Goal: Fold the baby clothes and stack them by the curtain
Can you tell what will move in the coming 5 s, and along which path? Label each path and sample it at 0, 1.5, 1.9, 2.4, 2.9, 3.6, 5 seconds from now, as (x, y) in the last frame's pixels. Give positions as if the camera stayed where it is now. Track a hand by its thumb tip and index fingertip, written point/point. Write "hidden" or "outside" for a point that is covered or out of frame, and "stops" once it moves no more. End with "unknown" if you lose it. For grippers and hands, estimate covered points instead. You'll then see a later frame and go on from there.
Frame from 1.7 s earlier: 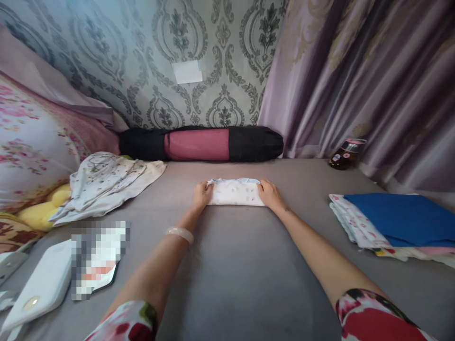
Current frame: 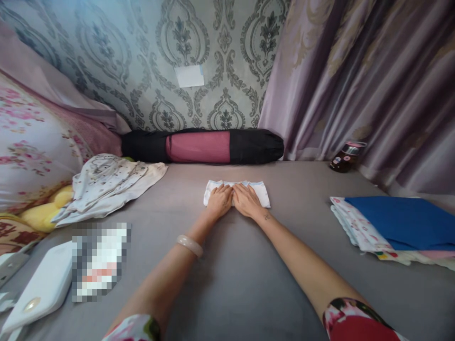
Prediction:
left hand: (232, 193)/(234, 189) (219, 193)/(217, 186) (218, 192)/(215, 186) (227, 194)/(224, 188) (229, 192)/(227, 186) (215, 187)/(217, 185) (203, 188)/(206, 189)
right hand: (235, 194)/(231, 187) (251, 191)/(255, 182) (254, 191)/(259, 183) (241, 191)/(246, 184) (240, 190)/(242, 182) (235, 193)/(237, 186) (218, 191)/(222, 183)

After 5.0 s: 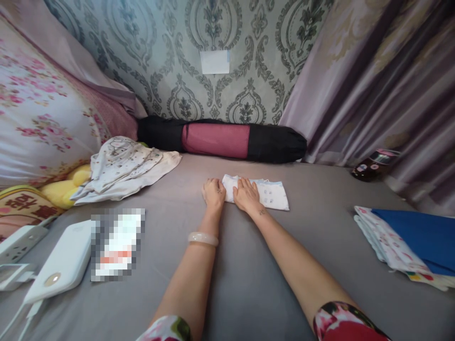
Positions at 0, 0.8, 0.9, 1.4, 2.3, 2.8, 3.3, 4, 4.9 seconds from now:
left hand: (218, 182)/(221, 183) (214, 175)/(218, 178) (216, 175)/(220, 178) (228, 178)/(231, 178) (233, 185)/(237, 180) (244, 188)/(245, 187) (244, 189)/(245, 187) (241, 186)/(236, 178) (234, 181)/(235, 177)
right hand: (234, 187)/(238, 179) (225, 184)/(226, 176) (229, 185)/(229, 177) (232, 189)/(231, 182) (244, 189)/(242, 182) (253, 190)/(251, 182) (257, 189)/(256, 181) (267, 188)/(266, 182) (271, 186)/(267, 184)

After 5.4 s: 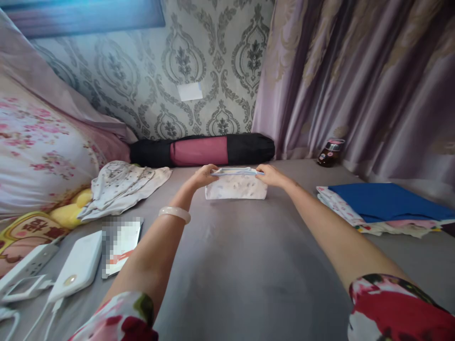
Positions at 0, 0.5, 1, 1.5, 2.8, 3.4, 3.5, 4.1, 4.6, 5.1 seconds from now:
white patterned baby garment: (236, 184) (237, 197) (237, 215) stops
left hand: (217, 178)/(218, 172) (213, 197)/(216, 195) (204, 227)/(217, 222) (201, 225)/(215, 221) (232, 209)/(225, 201) (221, 208)/(215, 201) (220, 208)/(214, 201) (208, 207)/(205, 202) (231, 209)/(226, 200) (232, 209)/(230, 201)
right hand: (257, 176)/(254, 173) (265, 196)/(260, 196) (268, 223)/(252, 220) (269, 229)/(257, 231) (240, 210)/(244, 200) (249, 208)/(255, 200) (252, 207)/(258, 199) (260, 206)/(265, 197) (244, 209)/(246, 199) (244, 209)/(245, 198)

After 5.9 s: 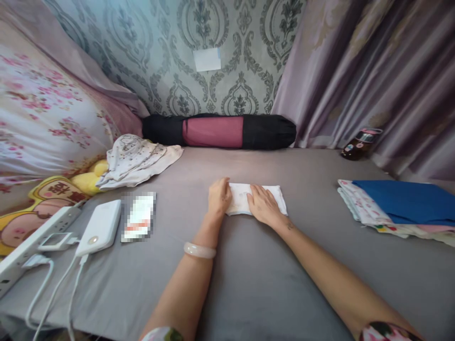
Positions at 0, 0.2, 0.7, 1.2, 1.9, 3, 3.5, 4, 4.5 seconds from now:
left hand: (226, 184)/(230, 179) (212, 182)/(216, 179) (212, 184)/(214, 180) (211, 184)/(214, 181) (207, 184)/(210, 182) (207, 183)/(211, 180) (215, 185)/(218, 182) (227, 188)/(231, 186) (232, 191)/(236, 190)
right hand: (248, 195)/(249, 186) (240, 192)/(243, 183) (237, 193)/(240, 183) (229, 194)/(232, 184) (222, 193)/(227, 183) (223, 194)/(227, 183) (226, 194)/(228, 184) (238, 195)/(239, 185) (244, 192)/(249, 182)

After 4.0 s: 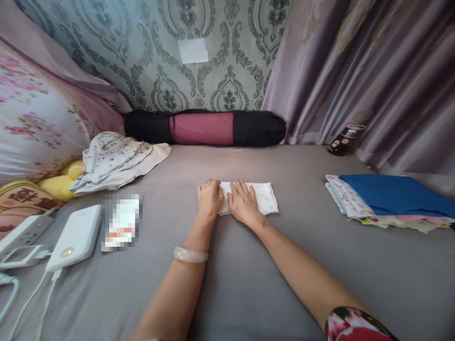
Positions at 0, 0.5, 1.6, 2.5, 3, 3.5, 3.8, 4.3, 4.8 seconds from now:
left hand: (218, 188)/(222, 185) (223, 191)/(228, 189) (223, 192)/(229, 189) (223, 191)/(228, 189) (211, 185)/(212, 182) (201, 188)/(200, 192) (204, 189)/(204, 194) (211, 186)/(208, 191) (219, 188)/(212, 192)
right hand: (230, 194)/(230, 184) (235, 191)/(241, 181) (247, 188)/(254, 182) (255, 187)/(263, 181) (267, 183)/(271, 178) (276, 192)/(277, 200) (269, 190)/(272, 200) (268, 192)/(270, 200) (271, 195)/(274, 200)

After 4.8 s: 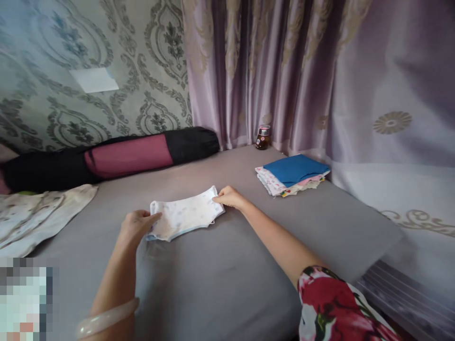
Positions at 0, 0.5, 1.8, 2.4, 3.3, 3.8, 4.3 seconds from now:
white patterned baby garment: (185, 215) (240, 181) (297, 160) (293, 164) (297, 163) stops
left hand: (161, 213)/(154, 220) (216, 180)/(211, 186) (279, 166)/(277, 169) (263, 177)/(263, 178) (178, 198)/(178, 198) stops
right hand: (215, 200)/(219, 203) (263, 166)/(265, 169) (316, 147)/(317, 146) (310, 153)/(307, 154) (290, 153)/(291, 157) (270, 165)/(275, 163) unknown

